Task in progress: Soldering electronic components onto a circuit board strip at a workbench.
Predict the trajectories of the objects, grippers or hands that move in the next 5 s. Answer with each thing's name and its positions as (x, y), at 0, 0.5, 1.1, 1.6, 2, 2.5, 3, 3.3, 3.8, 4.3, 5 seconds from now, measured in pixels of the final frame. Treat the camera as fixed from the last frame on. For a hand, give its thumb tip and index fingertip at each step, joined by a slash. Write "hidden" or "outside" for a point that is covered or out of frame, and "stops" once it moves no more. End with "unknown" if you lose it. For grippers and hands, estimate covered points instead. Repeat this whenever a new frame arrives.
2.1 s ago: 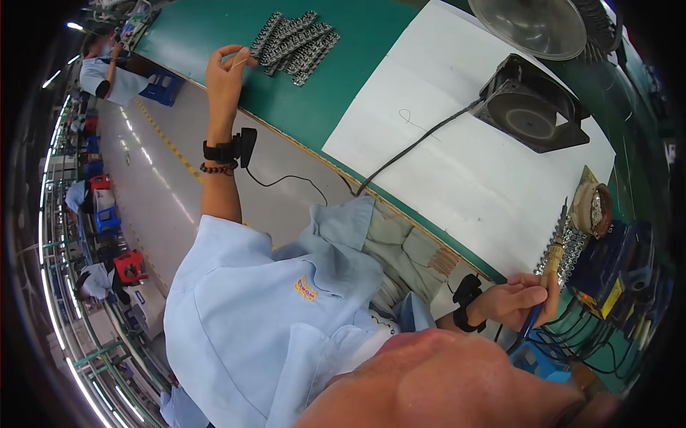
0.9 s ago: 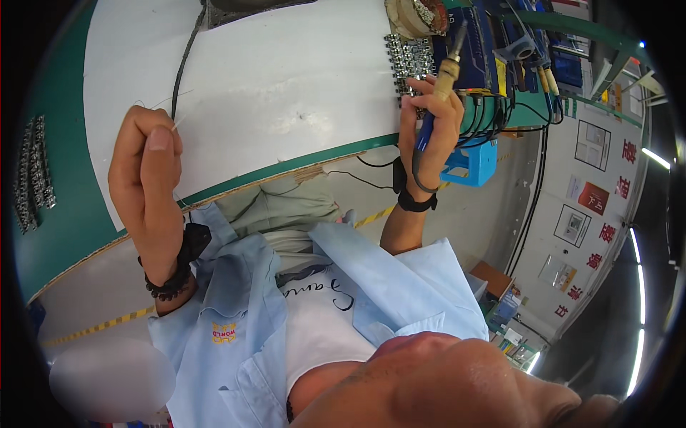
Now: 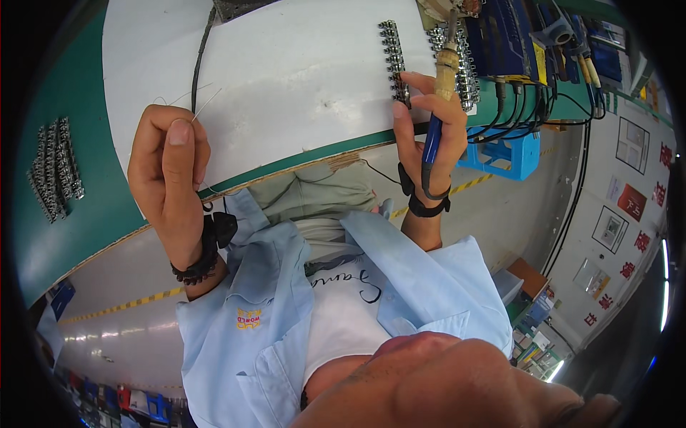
soldering iron with blue handle: (445, 77) (403, 98) (415, 121) (408, 132) (416, 83) (384, 84) (384, 84) (385, 81) (388, 82) (398, 79) (396, 84)
circuit board strip with metal components: (394, 64) (351, 76) (355, 80) (355, 80) (359, 76) (350, 72) (345, 75) (347, 72) (352, 73) (358, 73) (350, 77)
thin solder wire: (196, 116) (196, 113) (297, 146) (364, 172) (319, 118) (338, 112) (334, 113) (334, 111) (338, 111) (350, 108) (348, 109)
left hand: (180, 120)/(195, 135) (179, 121)/(195, 131) (266, 160)/(267, 163) (349, 174)/(342, 172) (351, 50)/(332, 61) (350, 46)/(335, 58) (350, 44)/(333, 55) (346, 50)/(331, 65) (348, 63)/(333, 76) (348, 61)/(329, 72) (317, 91)/(303, 97)
right hand: (397, 105)/(418, 99) (351, 129)/(372, 119) (353, 158)/(386, 139) (367, 165)/(385, 159) (373, 109)/(395, 104) (357, 109)/(372, 106) (353, 106)/(373, 100) (352, 106)/(372, 100) (355, 106)/(374, 100) stops

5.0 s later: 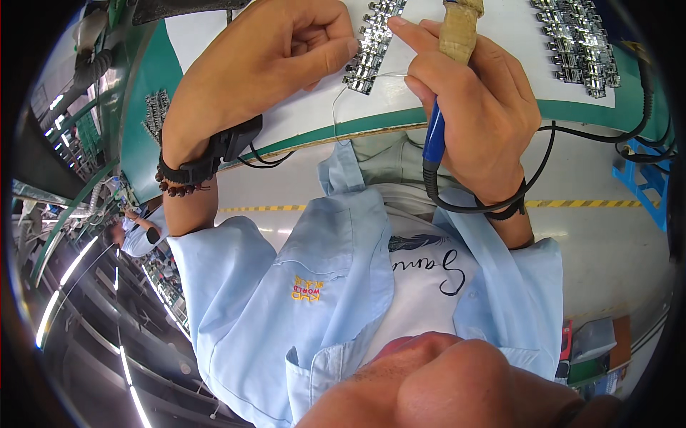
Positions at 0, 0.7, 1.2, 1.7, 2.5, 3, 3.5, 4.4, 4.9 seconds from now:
soldering iron with blue handle: (458, 34) (464, 32) (469, 30) (470, 30) (505, 35) (458, 112) (562, 48) outside outside
circuit board strip with metal components: (377, 32) (372, 35) (377, 34) (374, 39) (375, 32) (375, 32) (375, 32) (347, 17) (337, 23)
thin solder wire: (379, 75) (346, 90) (384, 72) (382, 72) (385, 116) (386, 142) (359, 116) (382, 64) (377, 80)
left hand: (355, 53)/(341, 61) (351, 76)/(344, 83) (364, 54)/(349, 71) (361, 66)/(346, 82) (349, 126)/(347, 135) (381, 153)/(370, 153) (384, 123)/(373, 125) (352, 86)/(344, 75) (345, 95)/(334, 83)
right hand: (412, 70)/(416, 59) (413, 68)/(418, 60) (420, 59)/(421, 60) (417, 71)/(404, 38) (446, 52)/(442, 39) (426, 136)/(422, 133) (476, 88)/(471, 76) (504, 10)/(515, 1) (447, 41)/(435, 10)

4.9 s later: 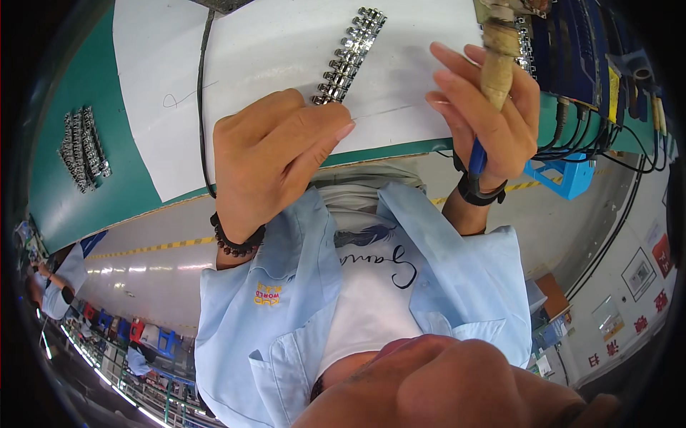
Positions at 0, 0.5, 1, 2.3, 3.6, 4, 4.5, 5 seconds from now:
soldering iron with blue handle: (496, 75) (566, 84) (538, 70) (498, 77) (463, 120) (457, 115) (454, 110) (483, 112)
circuit board strip with metal components: (349, 57) (352, 66) (354, 58) (351, 66) (341, 68) stops
thin solder wire: (371, 116) (283, 83) (364, 112) (290, 107) (297, 112) stops
left hand: (332, 126)/(332, 114) (269, 99)/(251, 103) (336, 124)/(334, 127) (284, 120)/(265, 127) (301, 117)/(278, 129) (302, 116)/(279, 128) stops
right hand: (430, 89)/(444, 71) (506, 72)/(519, 64) (504, 71)/(505, 62) (440, 94)/(452, 75) (464, 170)/(498, 133) (454, 161)/(488, 125) (451, 156)/(484, 119) (489, 166)/(506, 124)

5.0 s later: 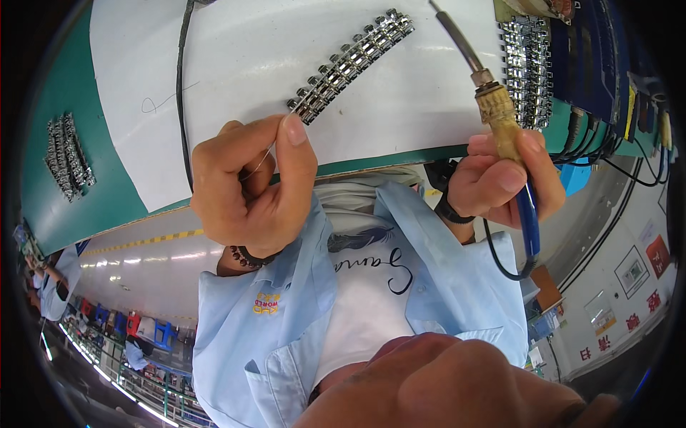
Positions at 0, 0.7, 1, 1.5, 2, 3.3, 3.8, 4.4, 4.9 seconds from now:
soldering iron with blue handle: (503, 123) (478, 112) (479, 113) (476, 129) (470, 123) (475, 122) (466, 145) (455, 133) (471, 135)
right hand: (506, 184)/(525, 137) (496, 163)/(509, 113) (501, 167)/(514, 114) (486, 190)/(509, 137) (471, 178)/(504, 131) (491, 180)/(508, 125) (490, 204)/(501, 152) (470, 186)/(485, 137) (494, 187)/(502, 143)

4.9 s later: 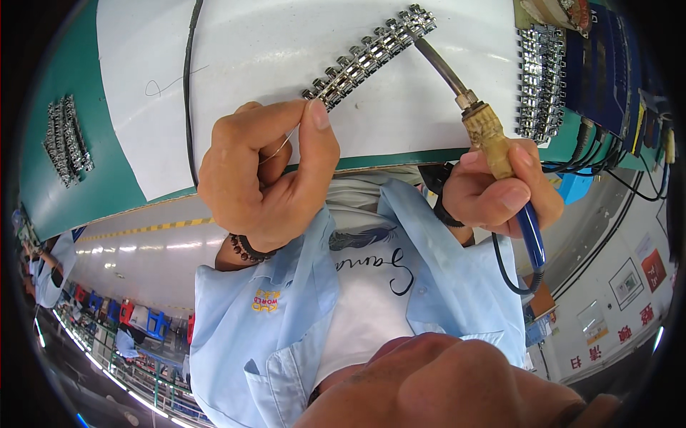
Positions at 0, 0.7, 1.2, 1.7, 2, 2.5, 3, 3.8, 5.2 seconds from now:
soldering iron with blue handle: (490, 139) (481, 132) (495, 148) (475, 144) (468, 140) (480, 155) (476, 142) (464, 139) (458, 148)
thin solder wire: (319, 96) (324, 90) (318, 97) (321, 95) (320, 95) (321, 95) (323, 94) (324, 90) (313, 114)
right hand: (510, 193)/(519, 150) (501, 185)/(507, 137) (520, 214)/(526, 155) (490, 202)/(505, 150) (478, 201)/(500, 148) (491, 211)/(509, 157) (494, 201)/(507, 146) (478, 199)/(495, 146) (455, 207)/(483, 157)

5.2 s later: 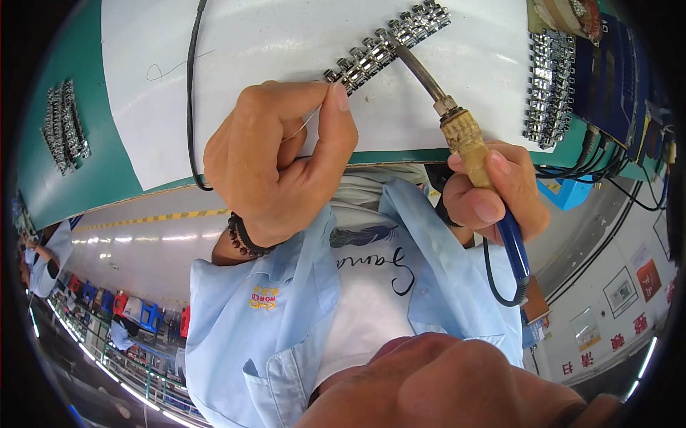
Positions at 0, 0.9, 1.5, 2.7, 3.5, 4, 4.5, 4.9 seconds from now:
soldering iron with blue handle: (469, 148) (469, 149) (488, 166) (459, 157) (467, 163) (461, 155) (461, 156) (480, 166)
thin solder wire: (322, 105) (318, 107) (315, 108) (310, 114) (308, 117) (315, 110) (321, 103) (303, 110)
right hand: (464, 207)/(493, 157) (470, 195)/(498, 150) (480, 213)/(498, 157) (452, 224)/(481, 165) (469, 222)/(494, 159) (466, 209)/(496, 157) (463, 196)/(492, 155) (488, 235)/(508, 164)

